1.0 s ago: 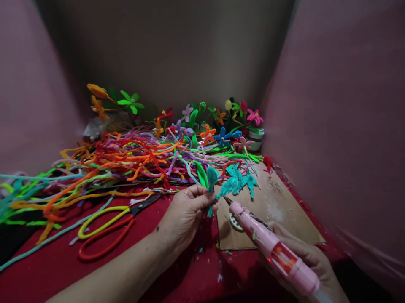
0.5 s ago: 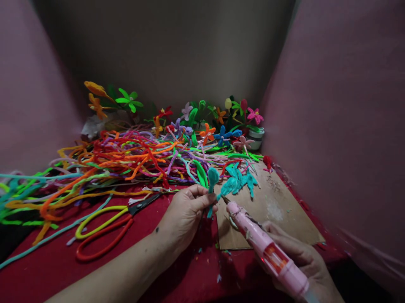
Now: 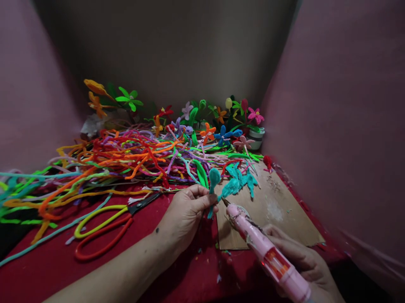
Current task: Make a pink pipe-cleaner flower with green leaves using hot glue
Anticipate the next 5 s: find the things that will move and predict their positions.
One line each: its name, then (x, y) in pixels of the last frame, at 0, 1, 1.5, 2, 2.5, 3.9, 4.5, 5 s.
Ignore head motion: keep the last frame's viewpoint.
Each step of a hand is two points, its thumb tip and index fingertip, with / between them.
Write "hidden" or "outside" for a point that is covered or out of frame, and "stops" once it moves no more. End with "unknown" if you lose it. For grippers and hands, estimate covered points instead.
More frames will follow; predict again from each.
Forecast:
pink hot glue gun: (267, 251) (272, 251) (268, 250) (268, 252) (284, 241) (295, 200) stops
teal pipe-cleaner flower with yellow center: (213, 189) (213, 189) (213, 189) (213, 189) (212, 187) (219, 198) (222, 201) (224, 203)
teal pipe-cleaner petal: (229, 188) (229, 188) (229, 188) (229, 188) (229, 188) (240, 203) (243, 200) (242, 200)
left hand: (218, 197)/(210, 198) (219, 197)/(209, 198) (219, 197)/(209, 199) (220, 197)/(209, 199) (218, 195)/(209, 197) (226, 207)/(223, 206) (227, 209)/(215, 207) (228, 212)/(221, 212)
right hand: (288, 275)/(265, 240) (281, 273)/(262, 243) (277, 276)/(264, 245) (279, 283)/(267, 242) (288, 266)/(278, 234) (239, 211)/(240, 195) (235, 206)/(236, 197) (233, 205)/(233, 199)

